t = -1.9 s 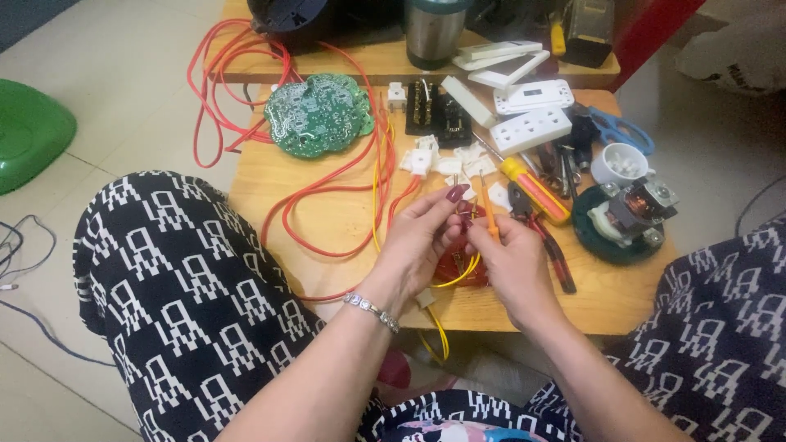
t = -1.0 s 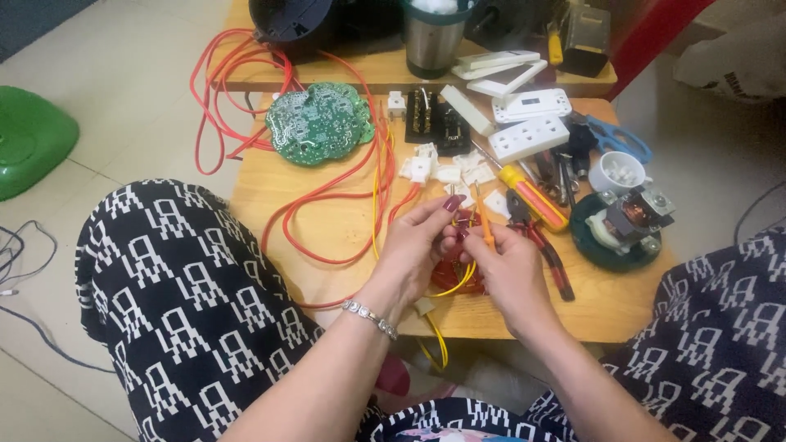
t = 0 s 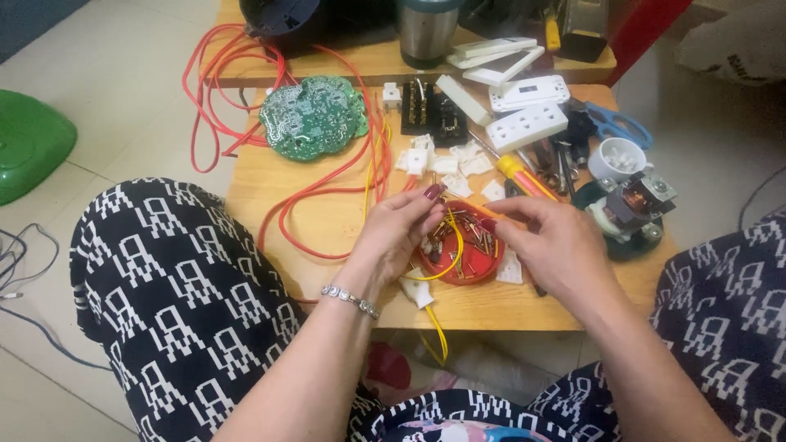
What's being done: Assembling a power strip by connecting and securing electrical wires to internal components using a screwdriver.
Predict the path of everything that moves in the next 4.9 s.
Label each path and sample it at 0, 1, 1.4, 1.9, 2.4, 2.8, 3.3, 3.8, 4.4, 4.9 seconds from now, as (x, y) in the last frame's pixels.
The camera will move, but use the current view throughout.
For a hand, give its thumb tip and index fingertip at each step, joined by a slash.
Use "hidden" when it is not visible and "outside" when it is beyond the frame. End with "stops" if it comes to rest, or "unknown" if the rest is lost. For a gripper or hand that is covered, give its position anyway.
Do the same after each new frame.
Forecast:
small orange screwdriver: (481, 210) (477, 214) (474, 215) (478, 220) (479, 219) (487, 223) (479, 220) (484, 223) (481, 223) (492, 226)
left hand: (435, 192)/(433, 191) (436, 194)/(435, 193) (438, 195)/(435, 195) (444, 204)/(442, 200) stops
right hand: (506, 229)/(493, 210) (502, 233)/(490, 222) (503, 232)/(491, 221) (509, 228)/(494, 220) (511, 230)/(502, 234) (504, 241)/(507, 227) (507, 234)/(506, 236) (518, 234)/(512, 258) (516, 235)/(505, 242) (506, 252)/(495, 227)

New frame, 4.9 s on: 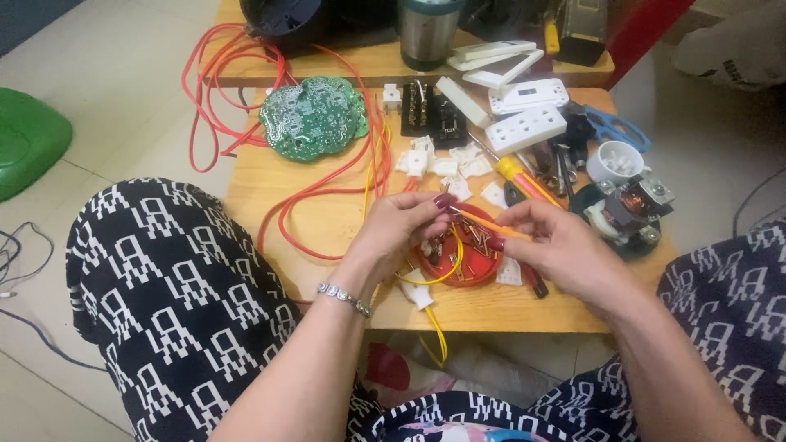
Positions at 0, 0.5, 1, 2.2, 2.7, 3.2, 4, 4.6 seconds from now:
left hand: (443, 201)/(444, 199) (444, 200)/(445, 198) (445, 202)/(446, 198) (450, 205)/(452, 202) (452, 203)/(455, 203) (456, 208)/(460, 205) (452, 210)/(462, 210) (444, 193)/(450, 190)
right hand: (505, 252)/(494, 227) (512, 233)/(499, 231) (514, 229)/(507, 251) (517, 229)/(508, 251) (519, 232)/(495, 227) (520, 229)/(498, 232) (521, 234)/(520, 256) (497, 224)/(485, 231)

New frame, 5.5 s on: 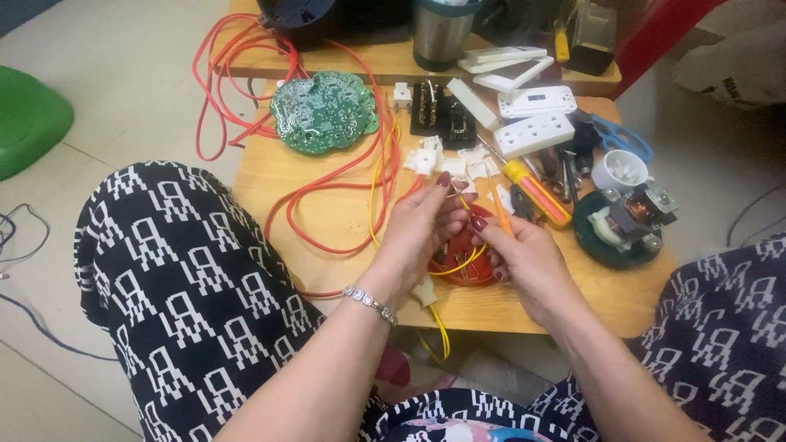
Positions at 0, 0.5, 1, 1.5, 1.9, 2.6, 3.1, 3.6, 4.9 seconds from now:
white plug on red cord: (425, 161) (425, 161) (423, 160) (383, 137) (393, 143) (382, 155) stops
white plastic plug shell: (453, 166) (453, 166) (453, 166) (453, 166) (453, 166) (453, 166) hidden hidden (437, 196)
left hand: (445, 175)/(461, 185) (423, 193)/(427, 187) (417, 208)/(427, 194) (382, 181)/(387, 153) (387, 187)/(391, 164) (440, 192)/(438, 173) (427, 177)/(416, 151) (424, 172)/(435, 155) (435, 203)/(434, 186)
right hand: (479, 227)/(475, 231) (476, 226)/(474, 216) (474, 242)/(475, 216) (476, 245)/(475, 214) (475, 241)/(473, 213) (484, 237)/(507, 194) (490, 242)/(499, 204) (491, 241)/(493, 205) (490, 212)/(495, 203)

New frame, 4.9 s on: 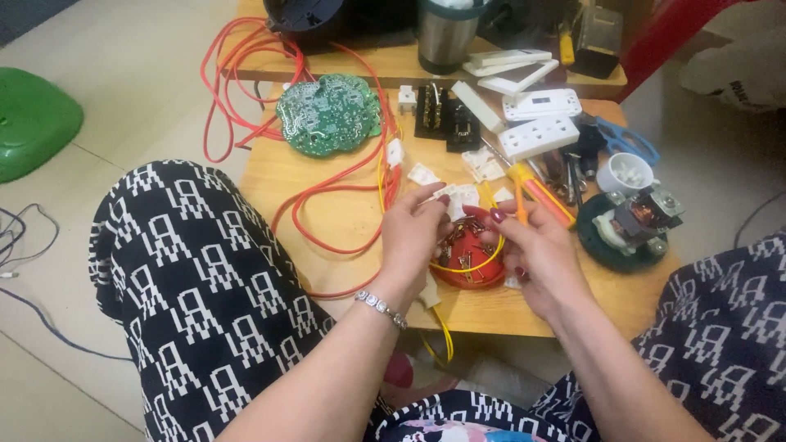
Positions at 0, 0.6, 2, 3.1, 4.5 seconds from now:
small orange screwdriver: (521, 206) (499, 213) (505, 214) (509, 213) (513, 243)
white plastic plug shell: (443, 196) (463, 210) (462, 206) (466, 209) (443, 194)
left hand: (442, 204)/(440, 188) (450, 202)/(445, 185) (447, 191)/(445, 184) (455, 199)/(451, 185) (428, 195)/(429, 178)
right hand: (497, 212)/(502, 203) (482, 225)/(482, 218) (482, 231)/(487, 220) (480, 221)/(487, 217) (495, 215)/(497, 215)

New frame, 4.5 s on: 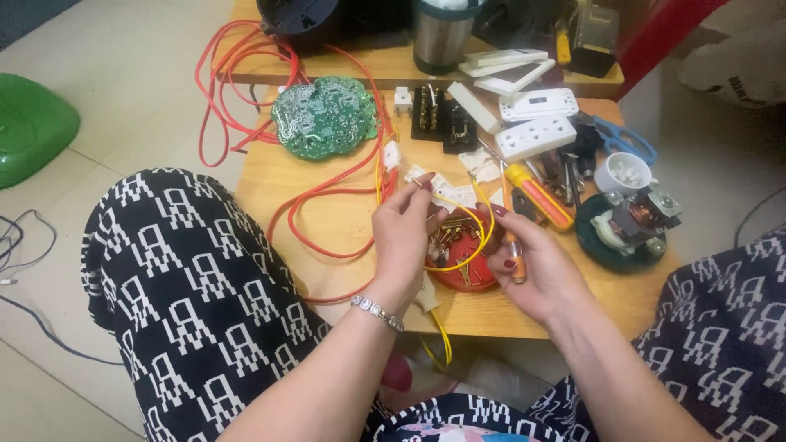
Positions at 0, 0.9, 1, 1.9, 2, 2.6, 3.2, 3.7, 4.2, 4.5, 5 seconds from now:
small orange screwdriver: (512, 239) (504, 220) (502, 219) (494, 226) (495, 227) (488, 228) (492, 243) (489, 248) (540, 190) (523, 220) (520, 216)
yellow wire with plug: (470, 259) (470, 268) (469, 269) stops
white plastic plug shell: (442, 190) (449, 187) (451, 189) (463, 199) (463, 199) (455, 222) stops
left hand: (427, 191)/(427, 174) (436, 189)/(439, 174) (438, 189)/(440, 177) (465, 211)/(461, 190) (466, 210)/(459, 190) (458, 206)/(452, 196) (447, 198)/(441, 195) (445, 201)/(440, 199) (447, 198)/(442, 197) stops
right hand: (494, 211)/(497, 211) (476, 218)/(478, 220) (474, 220)/(475, 220) (484, 236)/(489, 235) (482, 237)/(488, 237) (473, 244)/(480, 242) (531, 223)/(523, 209) (461, 258)/(469, 236) (533, 230)/(518, 211) (529, 234)/(514, 219) (530, 244)/(526, 210)

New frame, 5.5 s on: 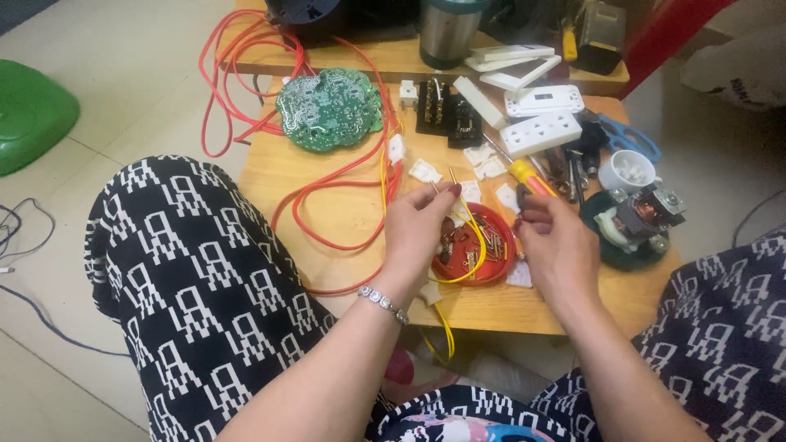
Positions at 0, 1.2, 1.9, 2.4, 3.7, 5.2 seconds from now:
white plastic plug shell: (459, 214) (463, 211) (471, 202) (476, 203) (473, 201) (470, 200)
left hand: (457, 192)/(451, 190) (467, 197)/(459, 191) (468, 187)/(458, 184) (477, 189)/(466, 187) (466, 191)/(462, 184) (460, 191)/(458, 180)
right hand: (522, 230)/(525, 204) (484, 230)/(478, 214) (481, 217)/(480, 204) (481, 224)/(482, 206) (482, 214)/(482, 206) (480, 216)/(492, 204)

